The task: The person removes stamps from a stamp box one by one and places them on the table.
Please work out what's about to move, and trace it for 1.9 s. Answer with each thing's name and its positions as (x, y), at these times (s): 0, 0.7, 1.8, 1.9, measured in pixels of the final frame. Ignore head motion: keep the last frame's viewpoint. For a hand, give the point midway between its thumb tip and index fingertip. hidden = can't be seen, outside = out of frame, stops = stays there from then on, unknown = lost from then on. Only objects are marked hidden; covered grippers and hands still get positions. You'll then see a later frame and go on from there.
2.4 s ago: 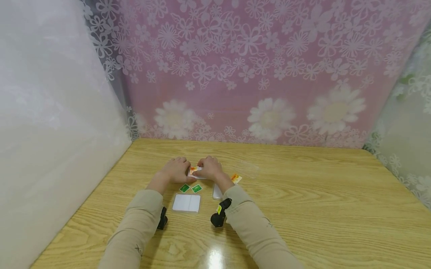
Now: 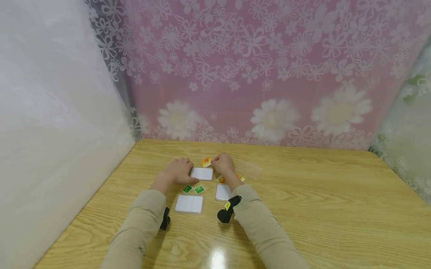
orange and yellow stamp: (206, 161) (208, 164) (223, 164) (223, 164)
left hand: (200, 176) (200, 175) (227, 164) (230, 165)
right hand: (217, 162) (219, 162) (244, 163) (247, 164)

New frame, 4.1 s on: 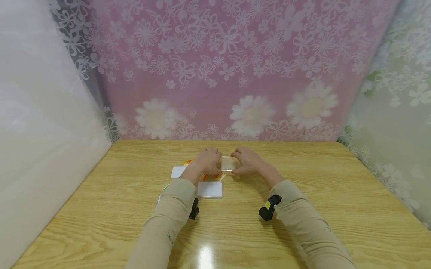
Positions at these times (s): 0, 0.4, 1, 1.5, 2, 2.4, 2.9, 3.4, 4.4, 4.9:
clear plastic box lid: (227, 164) (222, 162) (214, 162) (204, 162) (196, 165) (191, 167) (188, 168) (186, 170) stops
left hand: (226, 163) (221, 163) (213, 162) (203, 162) (195, 164) (192, 166) (189, 167) (186, 169) (184, 172) (183, 173)
right hand: (236, 163) (231, 163) (223, 162) (213, 162) (205, 165) (203, 166) (199, 167) (197, 168) (194, 170) (193, 171)

